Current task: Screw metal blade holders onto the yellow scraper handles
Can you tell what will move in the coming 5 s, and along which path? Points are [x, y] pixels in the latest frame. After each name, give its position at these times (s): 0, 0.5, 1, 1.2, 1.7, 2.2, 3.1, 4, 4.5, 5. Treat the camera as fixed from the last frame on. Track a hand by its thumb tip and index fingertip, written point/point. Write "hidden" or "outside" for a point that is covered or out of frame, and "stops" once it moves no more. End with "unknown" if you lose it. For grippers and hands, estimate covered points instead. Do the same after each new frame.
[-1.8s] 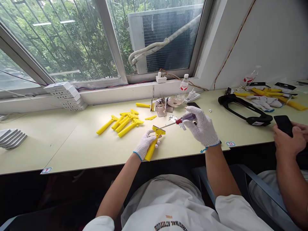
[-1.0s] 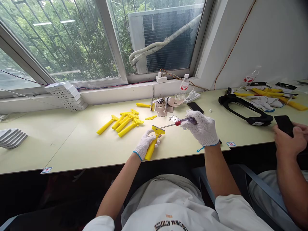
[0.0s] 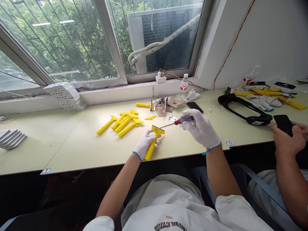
right hand: [291, 136]/[282, 126] [277, 139]/[273, 126] [294, 121]/[271, 120] [293, 128]/[281, 128] [299, 129]/[279, 124] [267, 134]/[260, 120] unknown

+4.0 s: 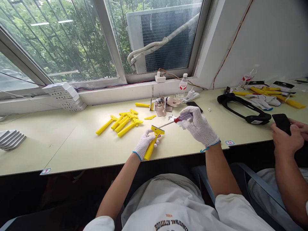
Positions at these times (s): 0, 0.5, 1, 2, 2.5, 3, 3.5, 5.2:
right hand: [184, 125]/[186, 113] [268, 132]/[246, 121] [289, 131]/[279, 122] [293, 130]/[285, 124] [212, 126]/[208, 112] [290, 129]/[285, 123] [282, 122]/[267, 119] [281, 124]/[256, 113]

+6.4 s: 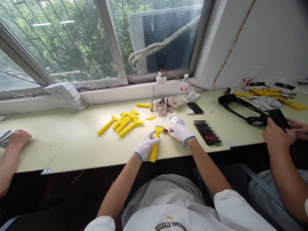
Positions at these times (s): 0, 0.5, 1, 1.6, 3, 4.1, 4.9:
yellow scraper handle: [155, 144] [154, 143] [154, 143] [154, 142] [141, 132] [156, 137] [149, 134]
screwdriver with red and purple handle: [167, 130] [190, 138] stops
cardboard blade sleeve: [162, 111] [162, 111] [162, 111] [162, 109] [154, 136] [160, 121] [155, 129]
left hand: [161, 140]/[159, 130] [161, 141]/[160, 133] [159, 136]/[158, 133] [158, 135]/[157, 133] [141, 126]/[138, 124] [163, 140]/[163, 136] [148, 139]/[150, 135]
right hand: [168, 132]/[169, 132] [175, 130]/[177, 127] unknown

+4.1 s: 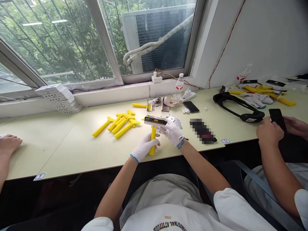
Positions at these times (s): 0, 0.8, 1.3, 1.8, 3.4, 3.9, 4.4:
yellow scraper handle: [153, 137] [147, 134] [146, 132] hidden hidden hidden [141, 109]
cardboard blade sleeve: [155, 121] [151, 129] [154, 127] [154, 128] hidden hidden [152, 109]
yellow scraper handle: [126, 129] [126, 129] [126, 129] [126, 129] [134, 129] stops
left hand: [159, 141]/[159, 136] [144, 140]/[146, 136] [148, 134]/[146, 126] [142, 136]/[151, 128] [131, 131]/[131, 134] [130, 134]/[133, 128] [134, 133]/[134, 130]
right hand: [233, 136]/[228, 139] [273, 122]/[251, 131] [274, 118]/[264, 121] [277, 118]/[260, 121] unknown

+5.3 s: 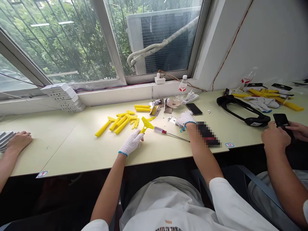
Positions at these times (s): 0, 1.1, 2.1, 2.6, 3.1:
yellow scraper handle: [143, 130] [143, 131] [153, 138] stops
left hand: [143, 134]/[142, 138] [144, 134]/[143, 138] [153, 142]/[153, 145] [153, 144]/[151, 146] [153, 145]/[151, 147]

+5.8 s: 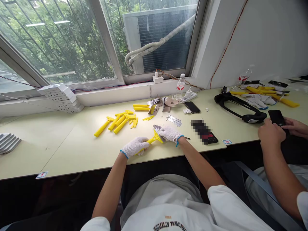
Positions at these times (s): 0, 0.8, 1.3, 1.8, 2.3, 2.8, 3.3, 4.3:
yellow scraper handle: [150, 141] [151, 140] [150, 141] [149, 143] [145, 152] stops
metal scraper blade: [158, 132] [159, 131] [159, 131] [158, 134] [158, 137] stops
left hand: [149, 146]/[147, 148] [150, 145]/[147, 147] [150, 145]/[147, 147] [148, 148]/[150, 147] [155, 145]/[157, 144] [158, 144]/[160, 141] [157, 143]/[159, 141] [155, 140]/[157, 139]
right hand: [240, 150]/[225, 153] [215, 153]/[207, 162] [267, 159]/[247, 168] unknown

